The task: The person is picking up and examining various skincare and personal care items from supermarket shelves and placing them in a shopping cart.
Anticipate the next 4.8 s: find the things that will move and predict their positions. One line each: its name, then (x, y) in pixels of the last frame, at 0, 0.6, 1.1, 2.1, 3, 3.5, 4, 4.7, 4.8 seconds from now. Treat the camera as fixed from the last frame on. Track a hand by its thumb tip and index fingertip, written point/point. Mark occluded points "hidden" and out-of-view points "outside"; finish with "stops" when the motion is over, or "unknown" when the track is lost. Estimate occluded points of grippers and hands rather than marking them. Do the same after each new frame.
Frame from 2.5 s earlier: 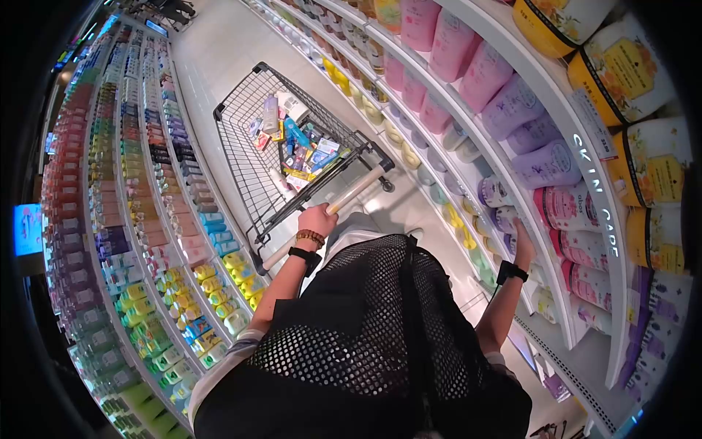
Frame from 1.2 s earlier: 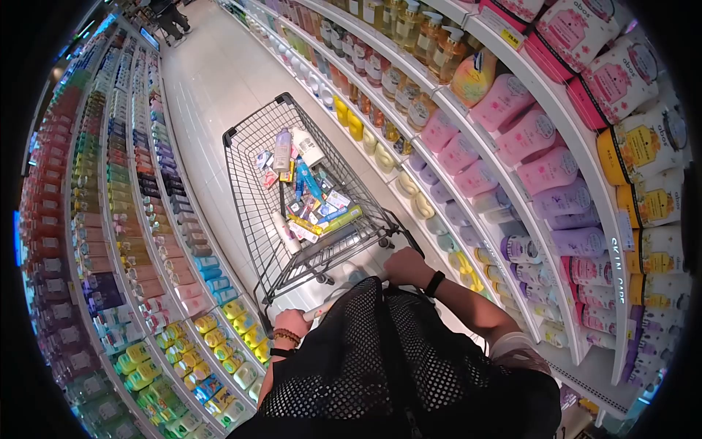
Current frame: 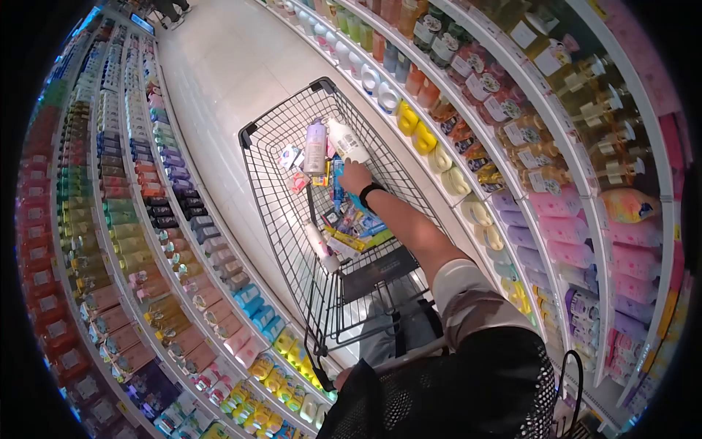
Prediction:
black wire shopping cart: (335, 219) (329, 214) (339, 236) (414, 289) (464, 322) (468, 380) (512, 389) (504, 351) (504, 349)
white pump bottle with yellow label: (347, 142) (344, 158) (332, 209) (562, 394) (593, 365) (589, 360) (589, 375) stops
white pump bottle with purple rose label: (321, 247) (321, 247) (321, 247) (321, 247) (321, 247) (321, 247) (321, 247) (449, 350) (449, 349)
left hand: (351, 366)/(346, 369) (346, 346)/(343, 351) (356, 378)/(355, 382) (502, 360)/(493, 354) (520, 381)/(513, 383) (531, 399)/(527, 400) (543, 422)/(545, 421) (446, 349)/(438, 351) (448, 346)/(436, 349)
right hand: (346, 168)/(351, 155) (342, 163)/(344, 146) (331, 214)/(327, 186) (566, 417)/(576, 412) (599, 377)/(604, 374) (598, 377)/(600, 375) (558, 403)/(568, 393) (549, 386)/(551, 378) (549, 386)/(551, 377)

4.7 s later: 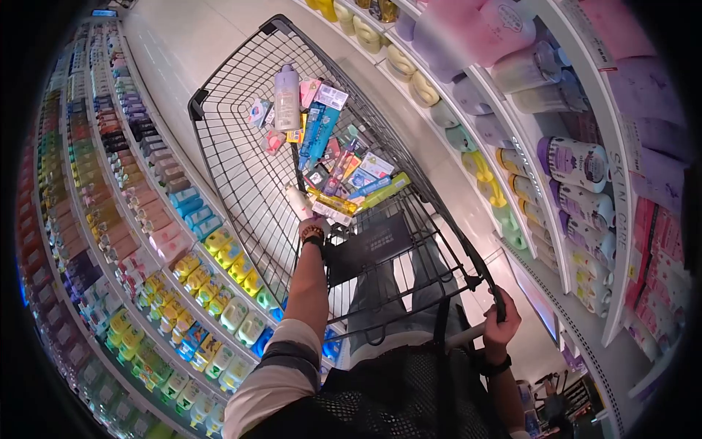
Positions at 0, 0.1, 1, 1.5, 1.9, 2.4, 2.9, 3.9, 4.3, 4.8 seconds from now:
black wire shopping cart: (327, 176) (328, 172) (350, 200) (350, 200) (359, 224) (355, 246) (369, 262) (331, 185) (320, 114) (214, 161)
white pump bottle with purple rose label: (301, 205) (299, 203) (573, 399) (618, 393) (635, 380) (633, 373) (634, 368) (637, 355) stops
lavender and white gradient bottle: (286, 99) (286, 99) (286, 99) (286, 99) (286, 99) (286, 99) (286, 99) (286, 99) (272, 62) (171, 155)
left hand: (322, 216)/(315, 220) (324, 212)/(309, 217) outside/(571, 413) (560, 361)/(577, 344) (536, 351)/(556, 332) (499, 364)/(500, 344) (499, 375)/(496, 353) (294, 151)/(279, 144) (282, 86)/(255, 75) (161, 203)/(200, 178)
right hand: (497, 307)/(498, 287) (496, 306)/(498, 285) (582, 430)/(595, 403) (613, 397)/(622, 392) (631, 374)/(640, 377) (628, 373)/(637, 366) (632, 368)/(640, 360) (502, 313)/(512, 295) (481, 251)/(486, 232) (427, 245)/(453, 219)

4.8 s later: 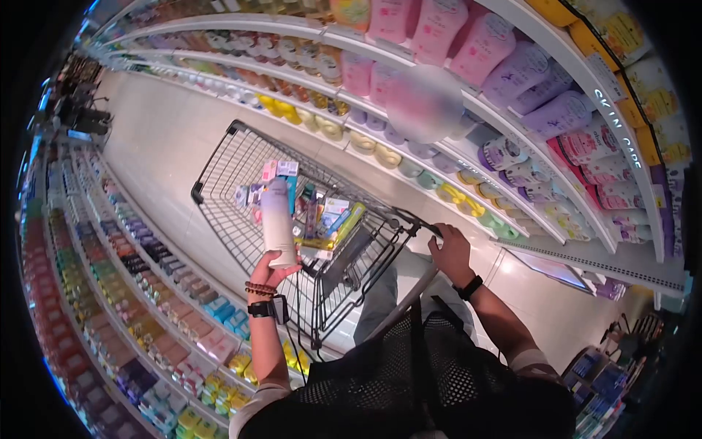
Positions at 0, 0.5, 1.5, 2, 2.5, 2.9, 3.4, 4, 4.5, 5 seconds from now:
black wire shopping cart: (307, 225) (289, 279) (272, 205) (269, 172) (234, 184) (191, 176) (149, 168) (126, 132) (112, 111) (102, 98)
lavender and white gradient bottle: (278, 225) (443, 286) (498, 143) (501, 140) (473, 133) (473, 133) hidden hidden hidden hidden
left hand: (288, 248)/(302, 235) (404, 320)/(410, 291) (326, 261)/(315, 262) (304, 246)/(295, 247) (285, 244)/(276, 247) (257, 242)/(251, 246) (187, 253)/(184, 253) (144, 201)/(143, 205) (122, 164)/(119, 167) (108, 135)/(106, 138)
right hand: (433, 229)/(440, 212) (477, 286)/(479, 249) (492, 147)/(508, 138) (499, 132)/(514, 130) (511, 145)/(518, 139) (278, 217)/(263, 208) (216, 186)/(215, 184) (168, 135)/(166, 133) (141, 109)/(141, 107) (126, 93)/(125, 91)

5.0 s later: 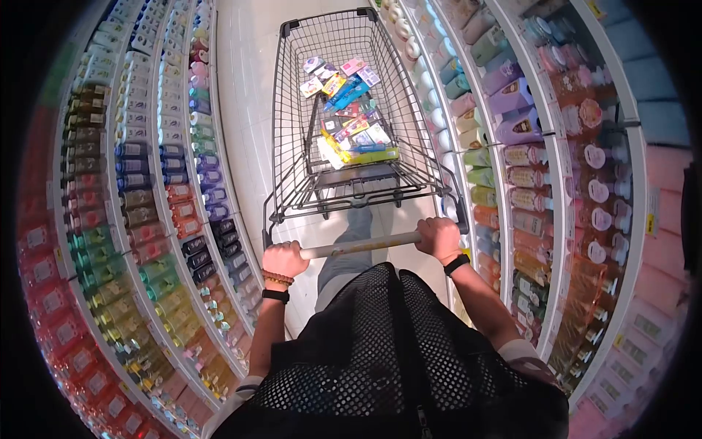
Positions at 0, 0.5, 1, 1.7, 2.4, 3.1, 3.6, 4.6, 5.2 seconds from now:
black wire shopping cart: (351, 126) (325, 1) outside outside outside outside outside outside outside
left hand: (302, 247)/(293, 249) (270, 82)/(262, 83) outside outside outside outside outside outside outside
right hand: (420, 231)/(424, 229) (386, 56)/(391, 54) outside outside outside unknown

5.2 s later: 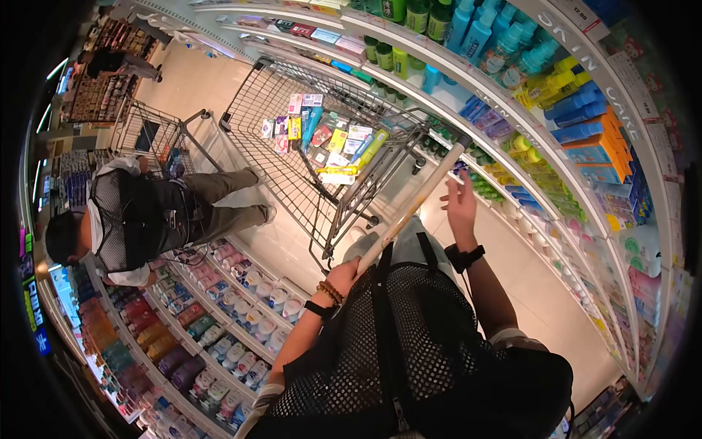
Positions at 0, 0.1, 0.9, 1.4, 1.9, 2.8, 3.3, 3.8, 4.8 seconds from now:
black wire shopping cart: (327, 154) (325, 152) (326, 219) (357, 207) (375, 178) (388, 171) (396, 177) stops
light blue spray bottle: (311, 126) (311, 126) (311, 126) (311, 126) (311, 126) (422, 98) (442, 72) stops
left hand: (370, 270)/(360, 265) (368, 269)/(358, 262) (307, 242)/(300, 231) (312, 244)/(312, 227) (343, 162)/(348, 161) (438, 101)/(429, 84) (451, 87)/(433, 68) (402, 115)/(405, 111) (350, 170)/(357, 166)
right hand: (436, 189)/(445, 177) (405, 207)/(410, 199) (440, 265)/(432, 263) (473, 274)/(471, 282) (485, 264)/(484, 272) (489, 259)/(488, 268) stops

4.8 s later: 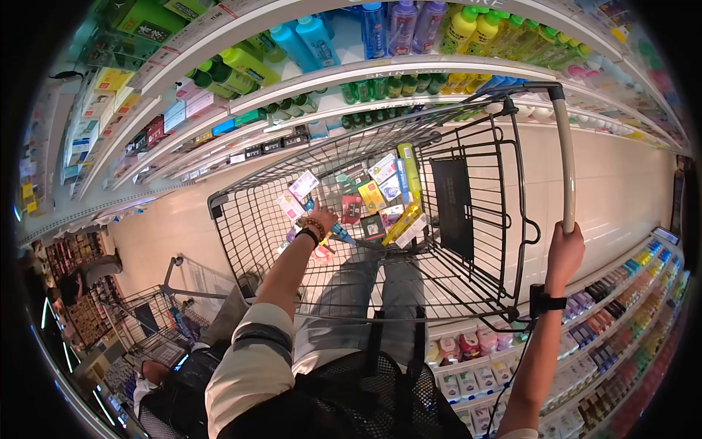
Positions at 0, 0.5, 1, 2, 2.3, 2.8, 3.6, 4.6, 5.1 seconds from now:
black wire shopping cart: (373, 214) (374, 211) (378, 218) (387, 228) (389, 221) (383, 228) (372, 242) (375, 186) (392, 191)
dark blue spray bottle: (340, 233) (347, 233) (371, 197) (351, 51) (349, 35) (337, 43) (337, 35) (337, 35) hidden
yellow spray bottle: (401, 223) (401, 223) (401, 223) (401, 223) (401, 223) (401, 223) (401, 223) (404, 204) (414, 209)
left hand: (329, 227)/(334, 216) (344, 238)/(342, 222) (351, 169)/(394, 190) (367, 59)/(350, 41) (364, 46)/(340, 28) (353, 26)/(322, 7) (245, 281)/(227, 271) (254, 268)/(223, 252) (285, 279)/(281, 273)
right hand: (562, 219)/(565, 229) (564, 221)/(566, 230) (566, 228)/(569, 238) (567, 234)/(571, 244) (568, 232)/(572, 243) (568, 233)/(571, 245) (576, 231)/(579, 237) (419, 221)/(421, 216) (398, 226)/(406, 215)

